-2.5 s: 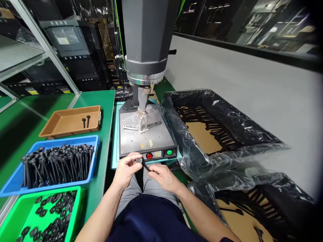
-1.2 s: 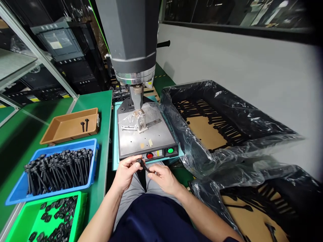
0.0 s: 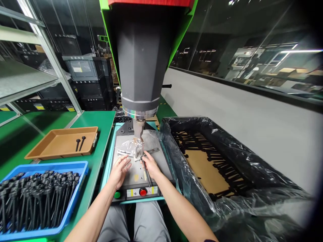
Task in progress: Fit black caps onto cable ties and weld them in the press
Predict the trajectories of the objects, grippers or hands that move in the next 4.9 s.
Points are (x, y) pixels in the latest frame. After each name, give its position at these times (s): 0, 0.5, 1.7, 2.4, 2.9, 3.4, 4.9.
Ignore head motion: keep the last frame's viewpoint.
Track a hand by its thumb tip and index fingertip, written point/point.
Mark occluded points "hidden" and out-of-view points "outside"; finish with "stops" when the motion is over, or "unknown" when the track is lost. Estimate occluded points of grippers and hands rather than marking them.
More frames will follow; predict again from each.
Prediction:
black cable tie: (147, 173) (157, 156) (141, 145) (138, 145) stops
left hand: (127, 159)/(127, 156) (137, 157)/(133, 150) (142, 157)/(134, 144) stops
right hand: (142, 157)/(144, 151) (154, 142)/(158, 135) (141, 146)/(140, 141) (139, 141)/(139, 138) (142, 143)/(141, 138) (149, 148)/(149, 145) (169, 188)/(174, 176)

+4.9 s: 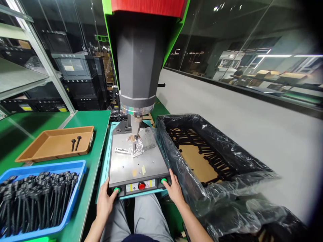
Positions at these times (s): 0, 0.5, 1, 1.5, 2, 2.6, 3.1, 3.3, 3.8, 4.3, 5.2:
black cable tie: (136, 143) (136, 143) (136, 143) (136, 143) (136, 143) (136, 142) (135, 144) (136, 160) (142, 175) (134, 178) outside
small black cap: hidden hidden hidden hidden hidden hidden hidden hidden (145, 165) (133, 175) hidden
left hand: (115, 189)/(109, 177) (115, 189)/(109, 178) (115, 183)/(112, 175) (134, 155)/(132, 148) (135, 152)/(134, 148) (136, 151)/(134, 142) (134, 151)/(132, 141) (135, 153)/(133, 144) (129, 171)/(127, 162) (132, 183)/(133, 181) outside/(1, 218)
right hand: (166, 180)/(170, 169) (166, 181)/(171, 169) (166, 181)/(171, 169) (166, 181)/(171, 169) (146, 170)/(144, 166) (136, 140)/(136, 135) (137, 140)/(137, 137) (141, 148)/(140, 147) (141, 169)/(143, 162) (129, 180)/(132, 171) (115, 197)/(115, 191)

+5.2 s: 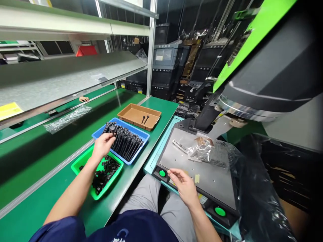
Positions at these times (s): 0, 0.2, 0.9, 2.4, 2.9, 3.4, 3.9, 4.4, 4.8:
small black cap: hidden hidden hidden hidden hidden (185, 182) (177, 179) (181, 179) (184, 181)
left hand: (115, 138)/(115, 137) (107, 134)/(107, 134) (110, 137)/(109, 137) (124, 169)/(126, 169) (163, 197)/(163, 191) (184, 187)/(182, 179) (176, 185)/(175, 177) (179, 180)/(180, 177) (183, 185)/(185, 179)
right hand: (171, 174)/(169, 170) (171, 175)/(170, 172) (190, 186)/(189, 183) unknown

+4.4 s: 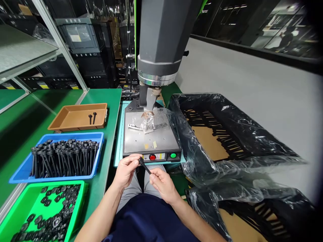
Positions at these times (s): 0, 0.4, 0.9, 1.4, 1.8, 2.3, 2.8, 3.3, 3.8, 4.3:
black cable tie: (147, 169) (149, 170) (160, 163) (151, 141) (154, 119) (151, 114) (149, 116) stops
left hand: (139, 161)/(139, 158) (144, 162)/(143, 156) (149, 151)/(149, 145) (147, 126)/(145, 124) (151, 124)/(146, 117) (151, 124)/(146, 113) (151, 124)/(146, 114) (150, 125)/(146, 113) (151, 127)/(146, 111) (151, 128)/(147, 112)
right hand: (151, 174)/(149, 174) (149, 173)/(148, 173) (157, 148)/(154, 148) (145, 130)/(145, 128) (152, 122)/(152, 116) (147, 114)/(149, 110) (147, 114)/(148, 111) (159, 112)/(158, 109) (169, 114)/(169, 110) (169, 119)/(170, 114)

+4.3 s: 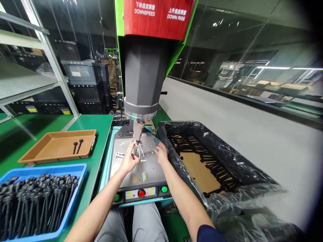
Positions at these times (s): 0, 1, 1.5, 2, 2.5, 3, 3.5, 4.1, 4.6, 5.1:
black cable tie: (137, 147) (137, 147) (137, 147) (137, 147) (137, 147) (137, 147) (138, 149) (137, 148) (138, 172) (139, 189)
left hand: (138, 158)/(134, 141) (114, 190)/(108, 179) (114, 193)/(108, 182) (114, 193)/(108, 182) (129, 166)/(128, 158) (137, 156)/(136, 154) (138, 155)/(135, 148) (135, 154)/(130, 143) (133, 157)/(129, 146) (125, 168)/(123, 162)
right hand: (157, 147)/(158, 142) (165, 184)/(167, 176) (166, 189)/(172, 178) (165, 189)/(173, 178) (165, 189)/(172, 179) (154, 183)/(153, 178) (139, 152)/(140, 144) (137, 143)/(137, 140) (141, 155)/(140, 155) (134, 179)/(135, 166)

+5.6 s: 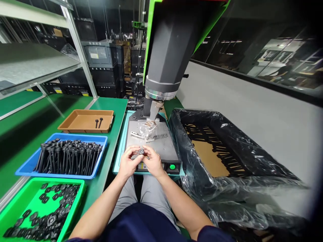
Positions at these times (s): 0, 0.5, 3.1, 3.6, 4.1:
black cable tie: (141, 155) (114, 172) hidden hidden hidden
small black cap: (141, 151) (117, 158) hidden hidden hidden
left hand: (142, 155)/(141, 150) (117, 170)/(120, 170) (109, 182)/(109, 182) (138, 173)/(136, 174) (141, 164)/(139, 162)
right hand: (141, 156)/(140, 147) (116, 176)/(115, 176) unknown

